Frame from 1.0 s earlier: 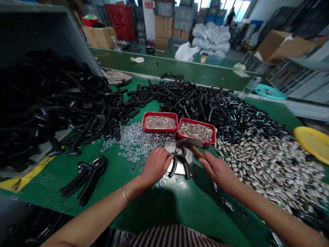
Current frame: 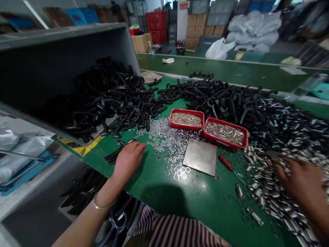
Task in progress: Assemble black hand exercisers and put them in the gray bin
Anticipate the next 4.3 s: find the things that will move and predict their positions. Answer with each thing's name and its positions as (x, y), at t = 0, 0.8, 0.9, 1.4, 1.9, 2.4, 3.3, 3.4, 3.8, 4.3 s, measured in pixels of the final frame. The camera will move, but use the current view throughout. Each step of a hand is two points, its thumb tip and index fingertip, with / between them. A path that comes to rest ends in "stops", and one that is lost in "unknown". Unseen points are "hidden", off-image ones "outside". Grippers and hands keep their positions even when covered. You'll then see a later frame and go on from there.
wooden-handled hammer: (293, 180) (292, 192) stops
silver metal spring cylinder: hidden (237, 165) (244, 156) (207, 159) (206, 161) (210, 159) (210, 153) (211, 152) (217, 153) (216, 154)
black plastic exerciser handle: hidden hidden hidden hidden hidden hidden (147, 121) (145, 122) (181, 136) (204, 157)
left hand: (143, 151)/(144, 148) (160, 142)/(161, 143) (161, 144)/(162, 145) (166, 150)/(169, 150) (171, 146)/(173, 146) (211, 159)/(209, 156) (152, 123)/(149, 120) (151, 125)/(150, 120) (187, 136)/(186, 131) (213, 151)/(210, 150)
right hand: (264, 163)/(264, 160) (240, 163)/(242, 164) (241, 156)/(243, 158) (209, 160)/(207, 155) (211, 158)/(210, 158) (215, 156)/(214, 158) (210, 152)/(210, 150) (212, 152)/(212, 151) (219, 152)/(218, 152) (220, 153)/(219, 151)

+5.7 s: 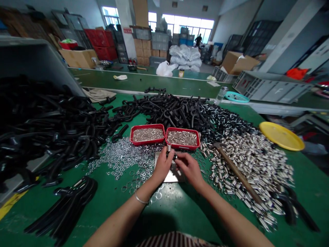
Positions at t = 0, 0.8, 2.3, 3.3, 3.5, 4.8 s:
silver metal spring cylinder: (169, 149) (164, 144) (168, 146) (168, 150) (167, 152) (165, 160)
black plastic exerciser handle: (173, 161) (169, 160) (174, 158) (172, 162) (174, 163) (170, 172)
left hand: (173, 151)/(173, 153) (169, 143)/(169, 145) (173, 147)/(173, 149) (171, 152)/(173, 153) (172, 154)/(173, 154) (174, 163)/(173, 166)
right hand: (176, 160)/(175, 157) (204, 136)/(204, 135) (176, 152)/(178, 159) (175, 161)/(174, 170) (173, 166)/(174, 171) (176, 177)/(175, 174)

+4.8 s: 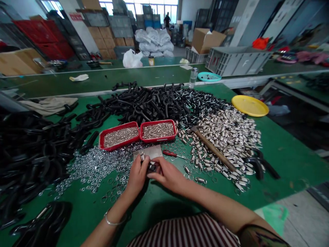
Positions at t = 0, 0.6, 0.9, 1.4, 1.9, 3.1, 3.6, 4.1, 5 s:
wooden-handled hammer: (212, 148) (212, 148) (209, 147) (210, 150) (191, 171) (161, 162) (152, 164) (127, 173) (127, 173)
silver metal spring cylinder: (142, 157) (149, 155) (152, 155) (152, 155) (152, 155) (151, 154) (151, 158) (157, 157) (158, 153)
black plastic exerciser handle: (151, 167) (144, 166) (143, 161) (143, 161) (143, 161) (144, 163) (146, 160) (154, 176) (159, 174)
black hooked exerciser handle: hidden hidden hidden hidden hidden hidden hidden (91, 139) (133, 161)
left hand: (148, 159)/(149, 162) (154, 149)/(153, 147) (152, 131)/(153, 132) (153, 130)/(154, 132) (139, 146)/(141, 148) (147, 158)/(144, 149) (149, 163)/(139, 149) (96, 145)/(101, 141) (125, 147)/(130, 145)
right hand: (150, 173)/(150, 169) (169, 169)/(167, 168) (202, 146)/(202, 146) (199, 139)/(200, 141) (187, 167)/(188, 169) (167, 159)/(167, 157) (163, 155)/(163, 151) (150, 160)/(150, 163) (153, 156)/(158, 161)

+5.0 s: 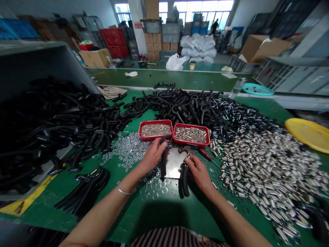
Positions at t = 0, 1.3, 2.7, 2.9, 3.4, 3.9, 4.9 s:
wooden-handled hammer: (199, 172) (199, 172) (199, 172) (199, 172) (199, 172) (199, 172) (200, 183)
silver metal spring cylinder: (188, 157) hidden (179, 158) (179, 158) (179, 158) (179, 159) (178, 161)
black plastic exerciser handle: (184, 178) (189, 170) (172, 170) (172, 170) (172, 170) (171, 171) (173, 168)
black hooked exerciser handle: (164, 156) (189, 156) (173, 157) stops
left hand: (166, 142)/(167, 141) (191, 162)/(188, 154) (184, 131)/(183, 133) (181, 133)/(183, 133) (165, 151)/(167, 152) (173, 157)/(173, 159) (175, 169)/(177, 160)
right hand: (186, 159)/(189, 166) (187, 156)/(183, 157) (190, 132)/(189, 133) (191, 136)/(191, 137) (184, 152)/(184, 154) (183, 153)/(184, 154) (194, 167)/(195, 166)

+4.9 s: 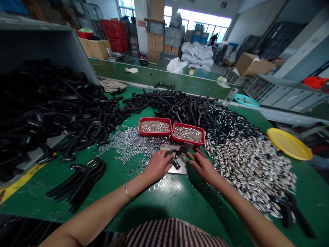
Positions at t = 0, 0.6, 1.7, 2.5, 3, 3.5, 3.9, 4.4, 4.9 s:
wooden-handled hammer: (202, 170) (213, 183) (208, 192) stops
silver metal spring cylinder: (176, 157) (173, 155) (171, 149) stops
black hooked exerciser handle: (172, 152) (172, 151) (177, 163) stops
red-handled screwdriver: (202, 154) (202, 154) (181, 141) (181, 134) (198, 153) stops
left hand: (173, 164)/(175, 155) (172, 160)/(172, 145) (171, 160)/(169, 151) (171, 161)/(169, 152) (150, 123)/(150, 125) (150, 123)/(150, 124) (170, 149)/(169, 151) (171, 152)/(170, 153) (162, 139)/(164, 137)
right hand: (191, 162)/(192, 162) (200, 164)/(200, 170) (179, 141)/(180, 142) (183, 133)/(177, 137) (192, 137)/(191, 138) (161, 128)/(161, 128) (162, 124)/(162, 125) (178, 151)/(178, 153) (173, 153)/(173, 155)

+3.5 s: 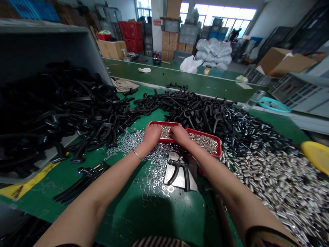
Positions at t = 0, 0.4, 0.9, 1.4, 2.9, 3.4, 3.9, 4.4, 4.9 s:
wooden-handled hammer: (223, 214) (223, 214) (223, 214) (223, 214) (216, 193) (215, 199) (218, 195) (212, 171) (209, 182)
left hand: (159, 129)/(159, 129) (180, 161)/(178, 162) (180, 164)/(179, 164) (171, 149)/(174, 147) (177, 154)/(177, 155) (183, 153)/(183, 155) (185, 156)/(185, 156) (178, 168)/(180, 166) (176, 167)/(174, 168)
right hand: (170, 134)/(171, 134) (172, 131)/(172, 132) (189, 164)/(188, 166) (183, 166)/(183, 167) (202, 175)/(199, 184) (210, 179)/(204, 184) (210, 177)/(204, 179) (197, 159)/(197, 166) (197, 175)/(199, 182)

